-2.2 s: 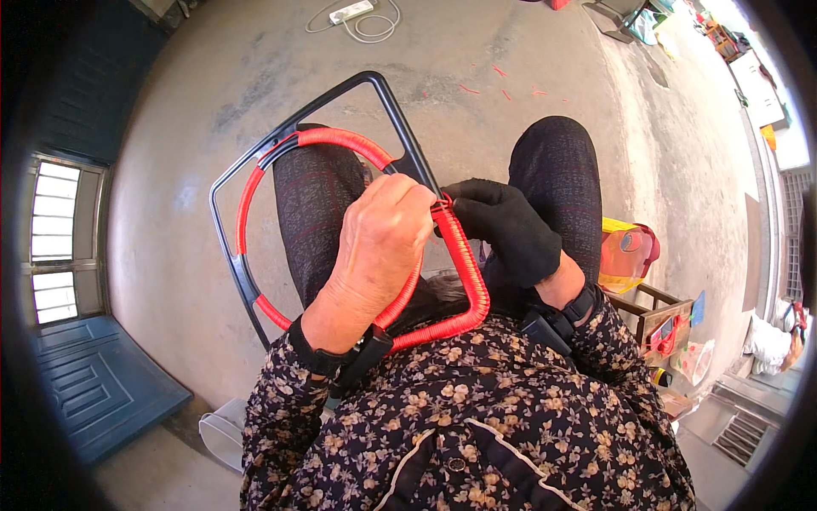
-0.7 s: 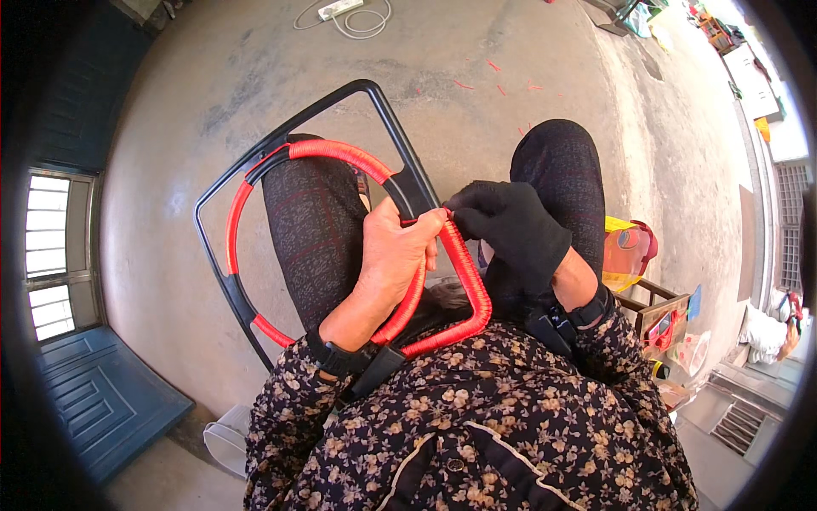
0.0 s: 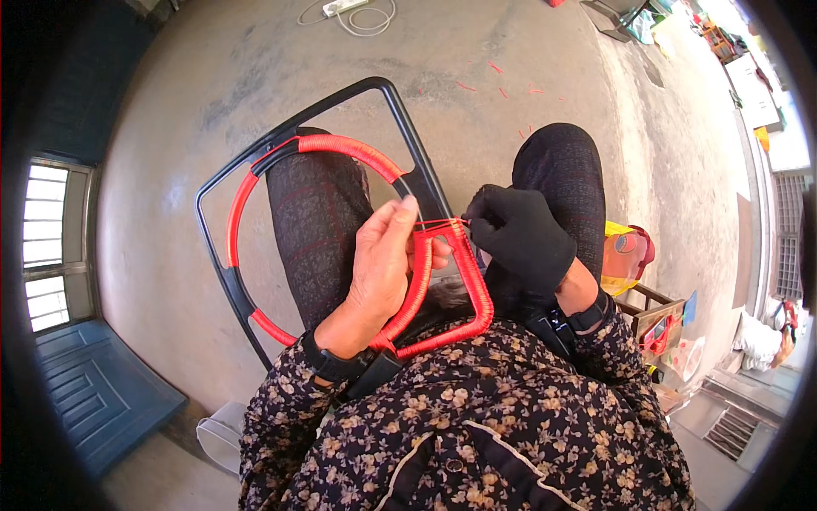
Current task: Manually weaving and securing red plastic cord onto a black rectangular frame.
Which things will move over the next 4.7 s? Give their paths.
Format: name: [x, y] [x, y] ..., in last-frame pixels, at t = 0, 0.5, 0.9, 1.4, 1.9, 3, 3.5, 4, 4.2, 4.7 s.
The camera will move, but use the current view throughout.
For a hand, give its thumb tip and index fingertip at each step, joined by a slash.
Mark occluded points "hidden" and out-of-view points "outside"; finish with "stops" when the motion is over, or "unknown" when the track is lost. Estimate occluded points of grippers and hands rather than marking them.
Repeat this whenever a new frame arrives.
black rectangular frame with ring, partly wrapped in red cord: [334, 234] [331, 233] [332, 232] [332, 238] [332, 243] [340, 214] [354, 203] [328, 218] [325, 222] [311, 227]
left hand: [415, 205]/[419, 219] [406, 219]/[416, 229] [432, 227]/[434, 227] [408, 226]/[417, 232] [415, 242]/[420, 253] [469, 222]/[471, 230] [444, 198]/[436, 202] [417, 192]/[414, 204] [446, 213]/[434, 231] [417, 208]/[416, 227]
right hand: [473, 222]/[473, 213] [462, 214]/[455, 217] [465, 219]/[464, 216] [464, 211]/[458, 217] [460, 239]/[460, 242] [432, 245]/[406, 220] [586, 396]/[570, 371] [559, 277]/[579, 260] [566, 271]/[567, 267] [561, 285]/[559, 282]

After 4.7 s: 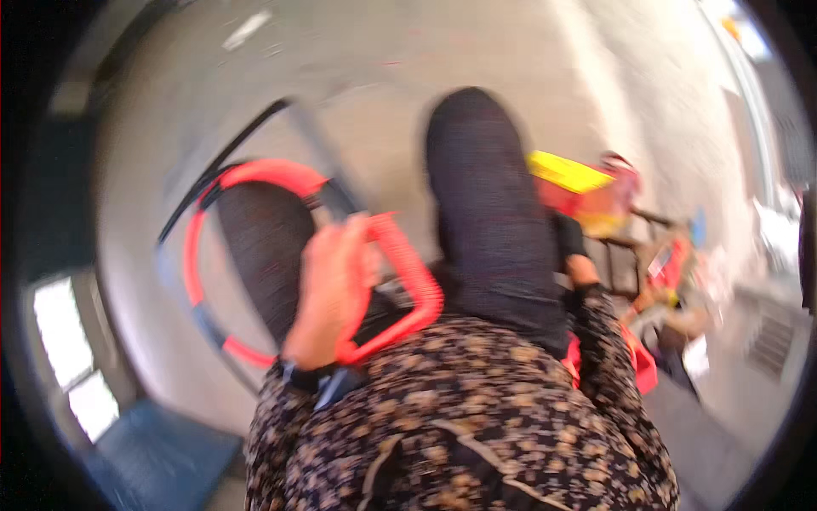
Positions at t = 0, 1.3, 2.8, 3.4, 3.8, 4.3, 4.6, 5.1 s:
black rectangular frame with ring, partly wrapped in red cord: [283, 255] [284, 250] [296, 234] [306, 240] stops
bundle of red plastic cord: hidden [567, 204] [602, 202] [506, 202] [451, 227] [465, 246] [462, 240] [456, 238]
left hand: [367, 215]/[372, 231] [328, 210]/[337, 215] [340, 202]/[340, 199] [434, 224]/[431, 186] [444, 227]/[444, 194] [463, 254]/[464, 228] [459, 246]/[462, 217] [454, 244]/[459, 212]
right hand: [566, 237]/[564, 234] [555, 229]/[549, 222] [599, 226]/[605, 216] [535, 237]/[532, 210] [528, 216]/[533, 189] [494, 225]/[494, 197] [507, 212]/[506, 203] [486, 243]/[478, 223]

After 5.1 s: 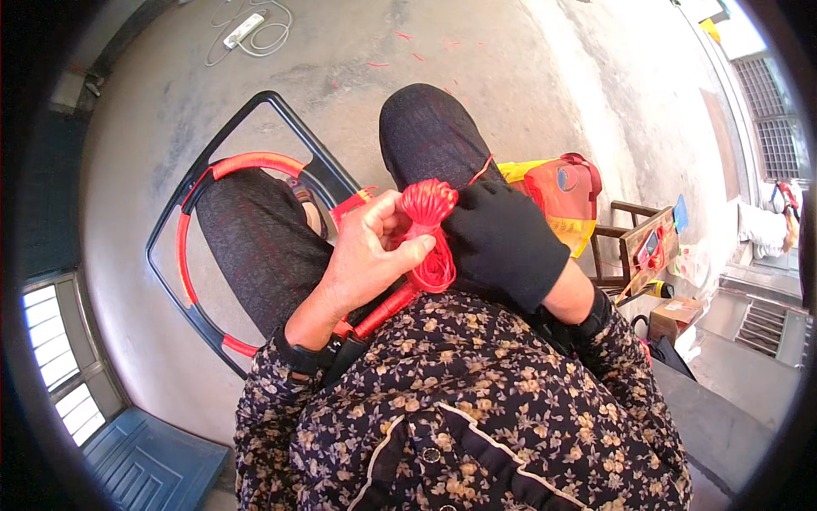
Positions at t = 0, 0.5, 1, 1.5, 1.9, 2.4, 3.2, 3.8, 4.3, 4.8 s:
black rectangular frame with ring, partly wrapped in red cord: [276, 245] [276, 245] [276, 245] [276, 245] [276, 245] [276, 245] [276, 245] [276, 245] [276, 245] [241, 274]
bundle of red plastic cord: [429, 234] [378, 245] [250, 238] [428, 180] [477, 194] [498, 167] [601, 172] [404, 245] [374, 242] [421, 170]
left hand: [428, 239]/[429, 206] [355, 238]/[375, 188] [200, 250]/[247, 178] [350, 223]/[378, 198] [398, 250]/[402, 181] [329, 227]/[353, 247] [283, 238]/[292, 277] [315, 248]/[310, 263] [324, 255]/[322, 268] [333, 222]/[337, 216]
right hand: [459, 236]/[448, 217] [533, 200]/[531, 191] [564, 156]/[562, 148] [443, 144]/[410, 133] [504, 126]/[440, 117] [503, 147]/[483, 131] [604, 142]/[591, 146] [387, 258]/[359, 215] [358, 269]/[332, 239] [382, 184]/[377, 169]

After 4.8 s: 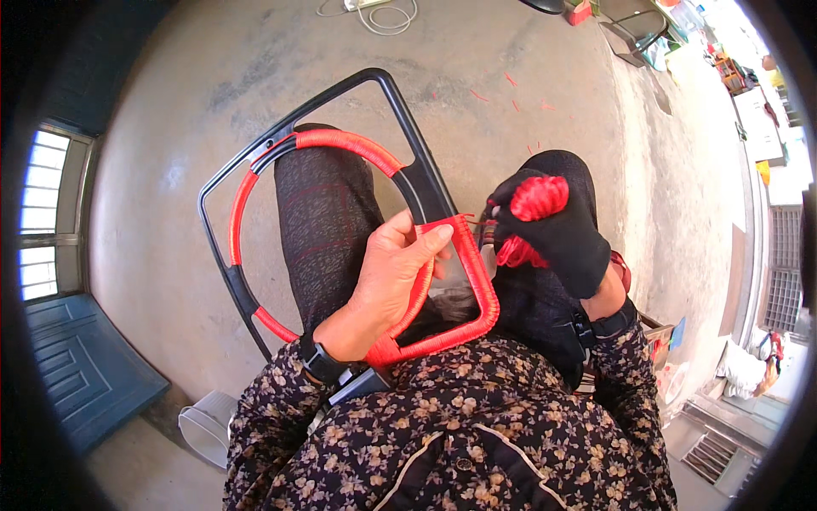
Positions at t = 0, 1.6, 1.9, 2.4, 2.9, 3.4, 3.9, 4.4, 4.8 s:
bundle of red plastic cord: [530, 220] [512, 246] [504, 239] [501, 236] [473, 221] [482, 212] [484, 195] [478, 193] [480, 209]
left hand: [443, 226]/[444, 222] [436, 231]/[418, 220] [441, 232]/[435, 226] [439, 224]/[437, 222] [440, 226]/[439, 222] [435, 227]/[431, 220] [447, 234]/[451, 224] [445, 221]/[439, 219] [457, 221]/[453, 228]
right hand: [497, 216]/[496, 202] [475, 247]/[482, 240] [471, 244]/[483, 239] [469, 244]/[480, 233] [454, 236]/[468, 208] [454, 226]/[470, 207] [454, 203]/[468, 189] [462, 211]/[461, 178] [469, 215]/[472, 186]

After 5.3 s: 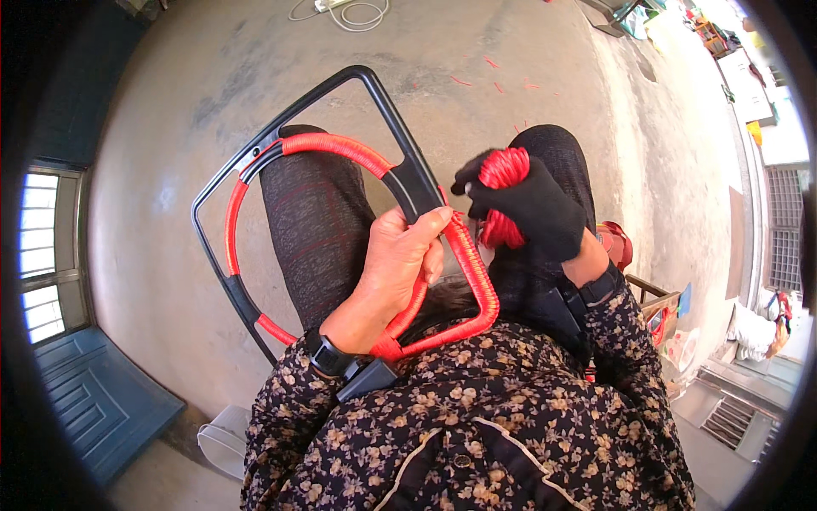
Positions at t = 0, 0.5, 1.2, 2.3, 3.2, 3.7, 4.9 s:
bundle of red plastic cord: [503, 192] [479, 232] [610, 207] [368, 192] [594, 190] [621, 253] [521, 253]
left hand: [445, 211]/[438, 214] [429, 233]/[429, 230] [421, 223]/[417, 226] [361, 223]/[369, 203] [421, 223]/[445, 234] [434, 230]/[447, 232] [440, 223]/[442, 231]
right hand: [469, 190]/[463, 176] [456, 250]/[449, 230] [601, 192]/[594, 175] [452, 203]/[449, 171] [608, 188]/[601, 196] [592, 219]/[586, 212] [495, 252]/[497, 233]

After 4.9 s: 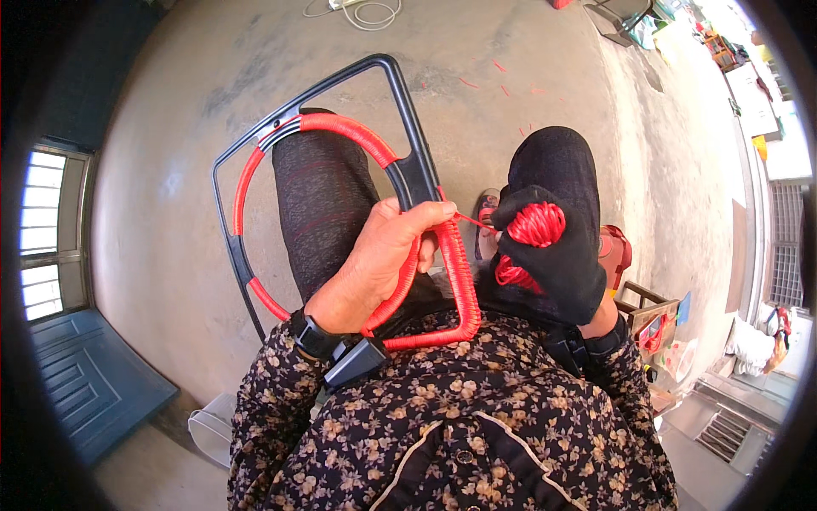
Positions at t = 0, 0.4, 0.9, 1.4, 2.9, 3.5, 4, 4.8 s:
black rectangular frame with ring, partly wrapped in red cord: [336, 213] [333, 211] [334, 213] [333, 218] [339, 213] [310, 224] [324, 218] [326, 218]
bundle of red plastic cord: [529, 240] [523, 243] [517, 243] [518, 238] [647, 241] [696, 265] [662, 238] [530, 163]
left hand: [448, 205]/[449, 214] [452, 202]/[449, 211] [456, 209]/[450, 215] [409, 216]/[419, 223] [433, 204]/[430, 212] [398, 194]/[403, 211] [381, 204]/[400, 197] [393, 203]/[385, 177]
right hand: [502, 238]/[505, 219] [490, 235]/[504, 232] [508, 189]/[505, 214] [488, 206]/[490, 226] [655, 204]/[637, 193] [701, 247]/[688, 234] [425, 264]/[411, 221] [532, 140]/[526, 130]

